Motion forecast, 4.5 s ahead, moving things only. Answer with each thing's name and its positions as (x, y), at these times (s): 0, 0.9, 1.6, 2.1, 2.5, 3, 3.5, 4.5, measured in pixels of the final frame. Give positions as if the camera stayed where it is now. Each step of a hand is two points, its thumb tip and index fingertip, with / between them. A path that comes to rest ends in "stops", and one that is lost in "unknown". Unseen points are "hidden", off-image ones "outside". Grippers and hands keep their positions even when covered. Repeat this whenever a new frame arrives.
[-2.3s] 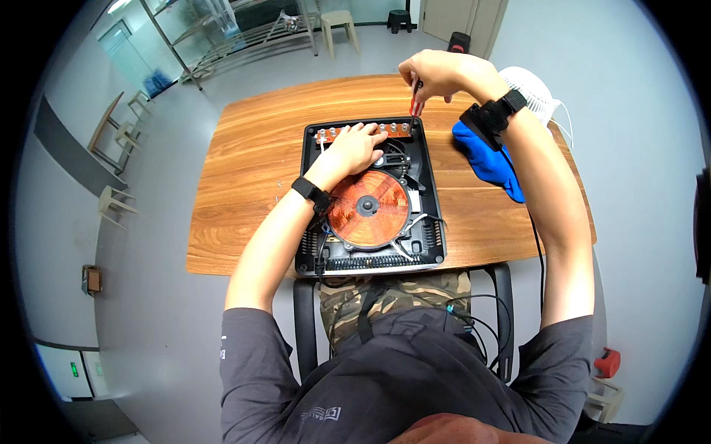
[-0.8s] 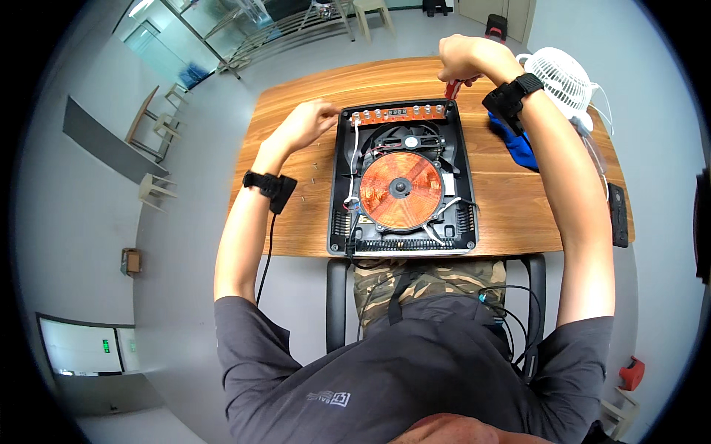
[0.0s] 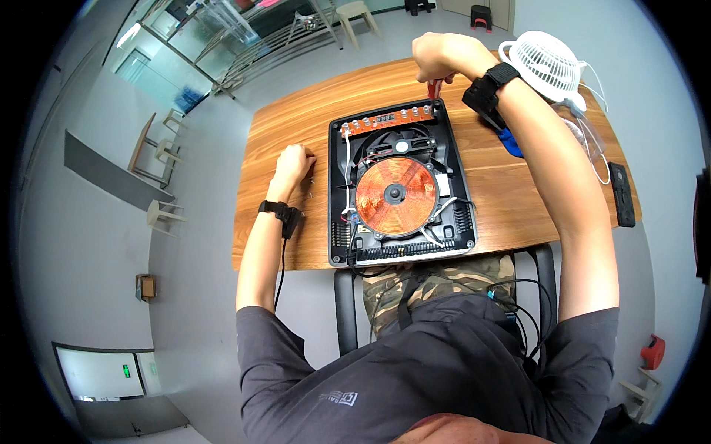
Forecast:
red-handled screwdriver: (433, 89) (435, 91) (376, 115) (368, 126) (370, 125) (373, 121) (381, 115) (437, 76)
left hand: (312, 158)/(309, 156) (313, 150)/(303, 155) (363, 151)/(355, 150) (374, 156)/(365, 153) (371, 156)/(363, 152) (375, 153)/(366, 150) (385, 151)/(374, 139) (373, 147)/(376, 131)
right hand: (427, 75)/(436, 74) (431, 79)/(436, 76) (369, 105)/(388, 92) (361, 120)/(379, 103) (362, 120)/(377, 102) (363, 114)/(387, 101) (370, 105)/(397, 95) (427, 61)/(448, 58)

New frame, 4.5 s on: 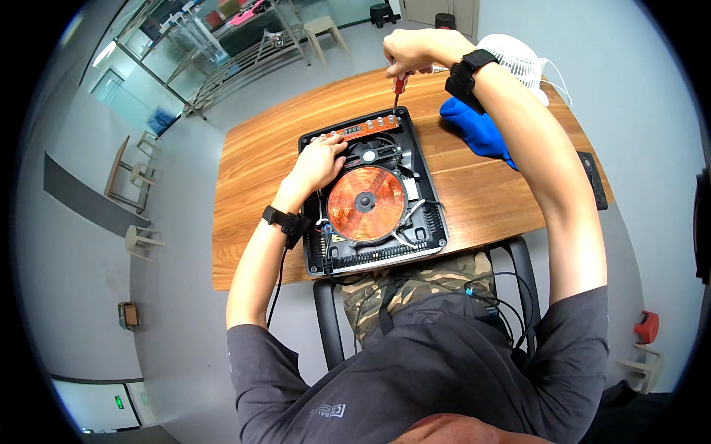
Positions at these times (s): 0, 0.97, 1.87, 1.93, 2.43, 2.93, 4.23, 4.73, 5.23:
red-handled screwdriver: (399, 85) (395, 88) (383, 86) (382, 87) (385, 85) (391, 85) (387, 86) stops
right hand: (389, 72)/(409, 68) (387, 80)/(403, 73) (373, 72)/(382, 67) (367, 72)/(381, 68) (383, 67)/(374, 56) (382, 60)/(385, 61) (377, 70)/(383, 67) (391, 88)/(392, 74) (368, 74)/(379, 67)

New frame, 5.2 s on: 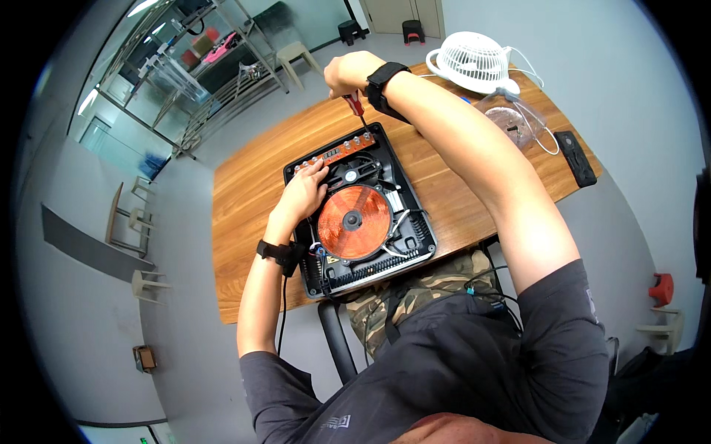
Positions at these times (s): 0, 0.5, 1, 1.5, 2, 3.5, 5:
red-handled screwdriver: (355, 104) (359, 104) (360, 104) (363, 106) (364, 102) (355, 92) (438, 136)
right hand: (337, 98)/(347, 89) (349, 94)/(359, 91) (356, 97)/(358, 87) (353, 99)/(362, 86) (344, 90)/(354, 84) (346, 83)/(365, 76) (431, 160)/(443, 151)

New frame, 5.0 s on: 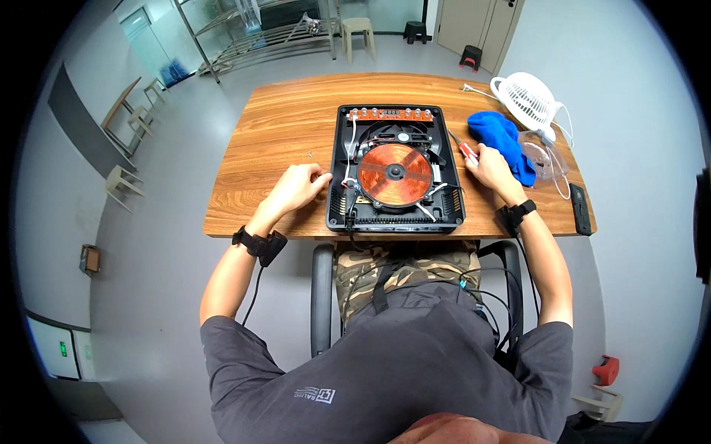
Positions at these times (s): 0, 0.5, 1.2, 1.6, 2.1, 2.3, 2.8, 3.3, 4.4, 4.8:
black cooker top cover with white panel: hidden (393, 230) (393, 230) (393, 230) (393, 230) (393, 230) (435, 179) (438, 174) (496, 154) (506, 137)
left hand: (328, 177)/(320, 184) (335, 174)/(327, 167) (331, 171)/(330, 164) (323, 165)/(321, 162) (314, 173)/(316, 171) (314, 174)/(315, 171) (315, 176)/(315, 173) (314, 177)/(314, 175) (320, 178)/(320, 176) (326, 177)/(327, 175)
right hand: (468, 159)/(479, 157) (464, 154)/(476, 151) (443, 155)/(452, 167) (442, 152)/(446, 168) (457, 169)/(463, 177) (459, 175)/(461, 181) (465, 174)/(466, 179) (461, 160)/(465, 162) (510, 113)/(509, 126) (511, 90)/(516, 104)

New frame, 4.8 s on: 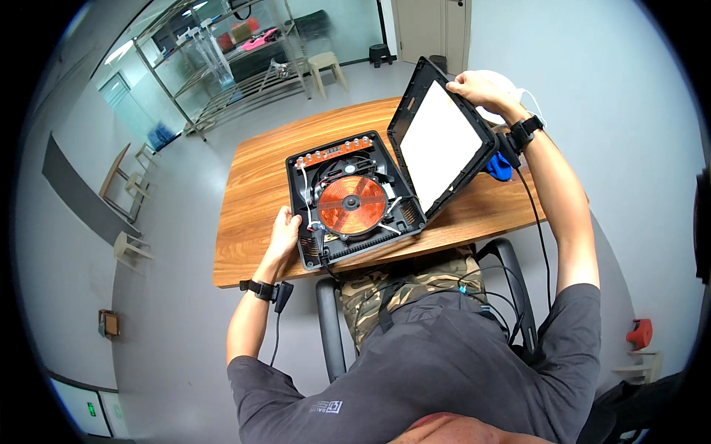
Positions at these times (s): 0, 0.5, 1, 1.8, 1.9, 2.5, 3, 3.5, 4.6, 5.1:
black induction cooker base with copper coil: (352, 200) (347, 196) (353, 196) (355, 196) (356, 196) (356, 195) (359, 194) (384, 175) (399, 164) (400, 163)
black cooker top cover with white panel: (440, 141) (433, 167) (397, 204) (380, 247) stops
left hand: (300, 217)/(300, 215) (298, 220)/(299, 219) (302, 219)/(302, 219) (304, 216)/(303, 215) (304, 215)/(303, 216) (303, 215)/(303, 215) (305, 216)/(306, 215) (328, 207)/(328, 210) (357, 200)/(367, 206) (356, 198)/(363, 207)
right hand: (447, 86)/(457, 98) (449, 122)/(450, 131) (413, 170)/(423, 177) (399, 172)/(389, 180) (398, 173)/(388, 180) (400, 174)/(389, 180) (406, 161)/(392, 166) (398, 166)/(378, 171) (368, 175)/(343, 187) (379, 174)/(359, 183)

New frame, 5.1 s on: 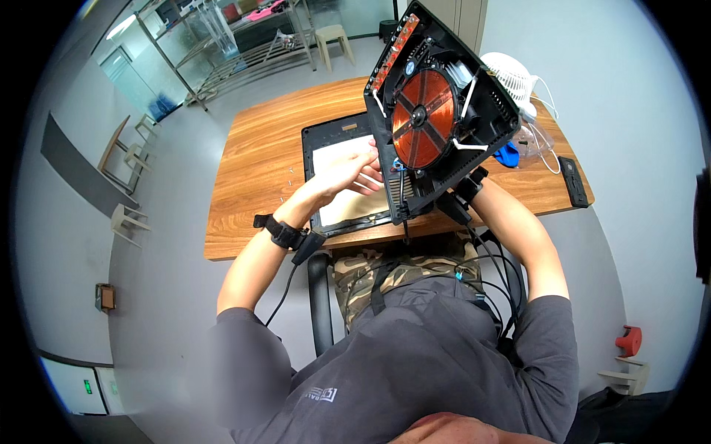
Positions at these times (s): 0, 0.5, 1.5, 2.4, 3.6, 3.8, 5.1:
black induction cooker base with copper coil: (430, 117) (432, 115) (428, 105) (417, 100) (361, 119) (364, 129) (363, 147)
left hand: (378, 149)/(382, 163) (433, 80)/(437, 54) (462, 59)/(468, 46) (416, 43)/(428, 42) (313, 122)/(317, 132) (317, 134)/(320, 145) (327, 149)/(307, 149)
right hand: (406, 126)/(380, 136) (415, 107)/(382, 126) (407, 106)/(380, 127) (401, 101)/(386, 123) (408, 109)/(421, 102) (414, 115)/(419, 112) (403, 124)/(409, 122)

